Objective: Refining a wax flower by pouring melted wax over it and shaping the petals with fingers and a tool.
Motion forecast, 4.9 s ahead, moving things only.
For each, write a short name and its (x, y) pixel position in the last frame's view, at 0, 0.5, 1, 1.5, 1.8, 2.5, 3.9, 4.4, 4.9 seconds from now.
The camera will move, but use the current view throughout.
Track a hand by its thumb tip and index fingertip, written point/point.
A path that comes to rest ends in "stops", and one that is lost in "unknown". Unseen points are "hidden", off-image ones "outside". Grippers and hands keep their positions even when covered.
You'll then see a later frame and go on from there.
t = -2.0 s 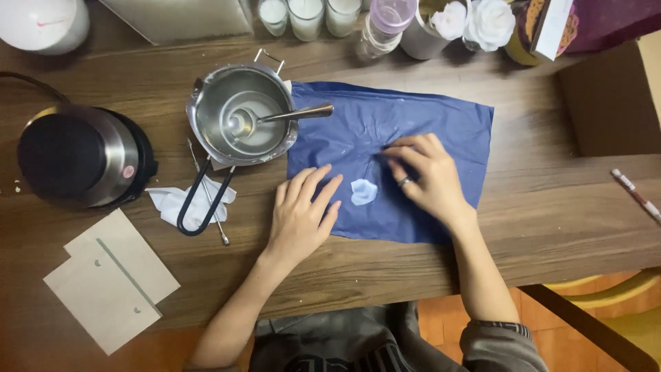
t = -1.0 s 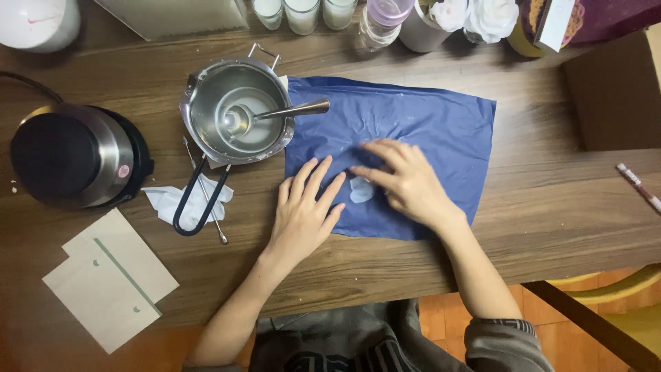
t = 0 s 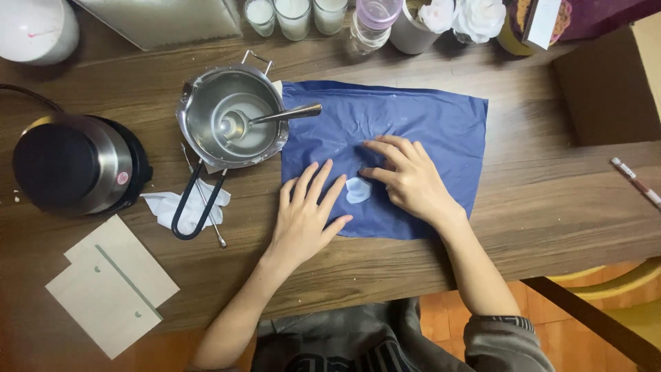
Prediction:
slim metal sculpting tool: (203, 195) (203, 195) (203, 195) (203, 195) (207, 193) hidden (402, 111) (371, 116) (368, 118)
crumpled white tissue: (186, 209) (186, 209) (186, 209) (186, 209) (186, 209) (186, 267) (216, 234) stops
left hand: (351, 217)/(344, 179) (352, 215)/(346, 179) (343, 209)/(338, 187) (342, 212)/(336, 181) (360, 215)/(355, 184) (304, 188)/(317, 166) (334, 192)/(340, 183) (342, 191)/(342, 182) (344, 190)/(343, 181)
right hand: (392, 164)/(367, 177) (388, 168)/(363, 178) (336, 156)/(341, 121) (220, 283)/(242, 277) (217, 253)/(218, 244) (223, 316)/(218, 289) (404, 113)/(402, 93) (371, 114)/(367, 96) (366, 117)/(362, 100)

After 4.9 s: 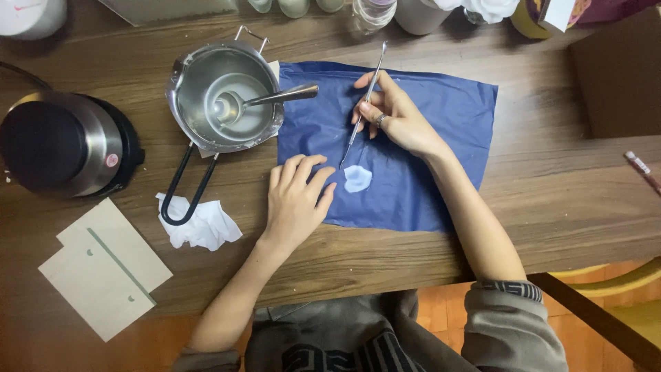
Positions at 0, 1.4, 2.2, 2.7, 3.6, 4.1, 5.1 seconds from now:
slim metal sculpting tool: (364, 105) (363, 106) (364, 107) (365, 106) (369, 104) (374, 103) (388, 106)
left hand: (333, 181)/(332, 172) (331, 182)/(333, 172) (342, 178)/(339, 178) (346, 176)/(342, 176) stops
right hand: (359, 105)/(355, 86) (359, 104)/(357, 92) (359, 103)/(358, 92) (362, 102)/(362, 91) (366, 100)/(365, 90) (372, 101)/(371, 89) (386, 104)/(386, 91)

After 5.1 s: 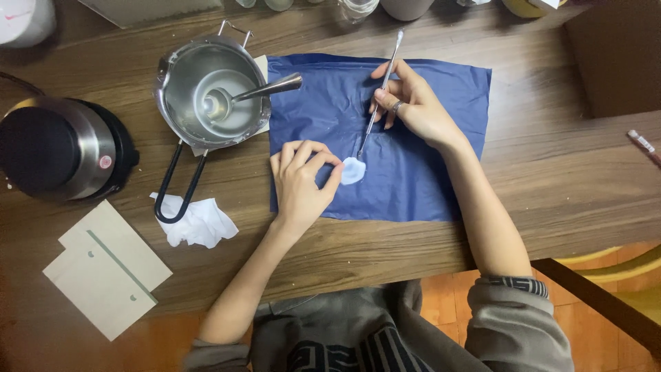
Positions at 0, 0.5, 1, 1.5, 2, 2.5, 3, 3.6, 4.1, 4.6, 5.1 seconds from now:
right hand: (375, 92)/(375, 79) (375, 93)/(374, 82) (376, 96)/(375, 85) (375, 99)/(376, 88) (375, 103)/(376, 93) (374, 107)/(375, 96) (372, 112)/(371, 97) (372, 111)/(372, 96) (371, 115)/(371, 101) stops

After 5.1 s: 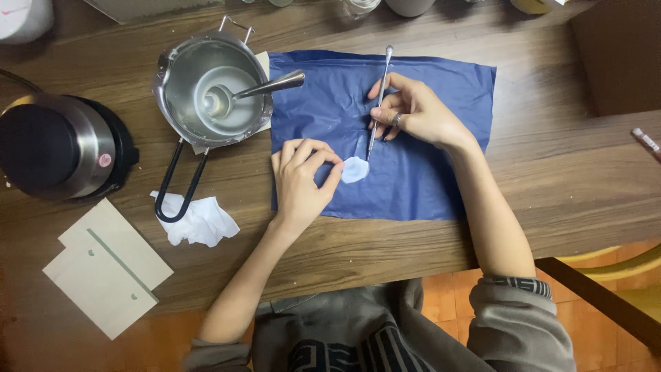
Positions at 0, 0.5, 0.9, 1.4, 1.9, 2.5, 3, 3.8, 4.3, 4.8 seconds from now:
right hand: (369, 114)/(370, 100) (367, 116)/(368, 102) (367, 117)/(368, 104) (367, 118)/(370, 105) (373, 121)/(374, 109) (371, 123)/(374, 110) (368, 124)/(370, 112) (363, 126)/(367, 115) (361, 127)/(365, 115) (358, 127)/(361, 114)

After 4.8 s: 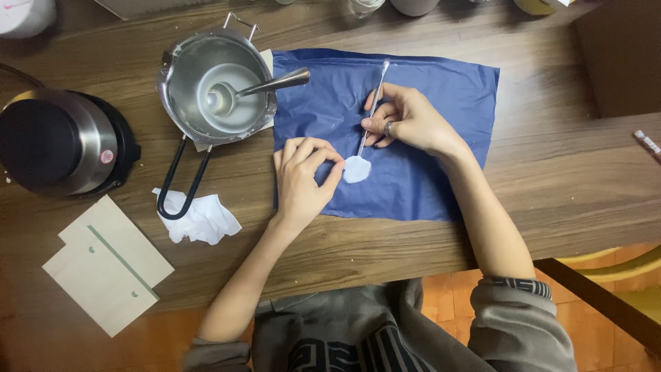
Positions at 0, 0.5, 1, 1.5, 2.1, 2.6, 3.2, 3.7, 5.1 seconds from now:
slim metal sculpting tool: (373, 109) (368, 107) (367, 107) (373, 104) (418, 123) (382, 189) (400, 214) stops
thin white wax petal: (356, 169) (356, 169) (356, 169) (355, 170) (346, 168) (340, 166) (337, 145) (339, 135) (310, 109)
small pale pink wax flower: hidden hidden hidden hidden outside outside outside outside (344, 159)
left hand: (342, 163)/(339, 167) (342, 163)/(339, 167) (342, 163)/(339, 167) (342, 164)/(340, 166) (337, 164)/(339, 166) (326, 159)/(327, 147) (331, 160)/(327, 140) (342, 154)/(333, 125) (308, 124)/(301, 93)
right hand: (361, 125)/(364, 112) (359, 125)/(362, 113) (356, 125)/(359, 112) (358, 116)/(362, 102) (396, 99)/(388, 94) (387, 110)/(392, 101) (404, 3)/outside outside (321, 191)/(336, 86)

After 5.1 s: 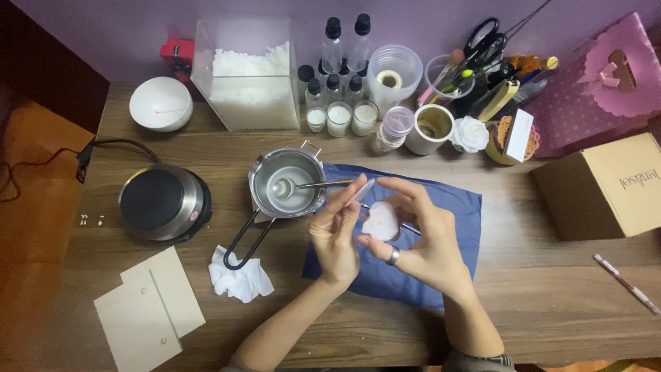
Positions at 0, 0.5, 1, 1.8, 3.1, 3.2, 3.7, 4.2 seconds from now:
thin white wax petal: (360, 192) (384, 202) (395, 209) (394, 208) (399, 226) (402, 225) (405, 227) (410, 224)
small pale pink wax flower: (381, 221) (397, 221) (409, 220) (403, 223) (409, 245) (411, 244) (413, 245) (415, 241)
left hand: (358, 201)/(357, 183) (382, 211)/(380, 194) (391, 220)/(396, 197) (376, 220)/(386, 196) (384, 242)/(384, 237) (387, 242)/(385, 238) (394, 257)/(387, 240) (402, 247)/(399, 233)
right hand: (363, 240)/(382, 181) (380, 234)/(410, 178) (390, 233)/(430, 179) (393, 247)/(427, 201) (398, 274)/(435, 224) (398, 274)/(438, 223) (401, 275)/(443, 223) (402, 268)/(446, 223)

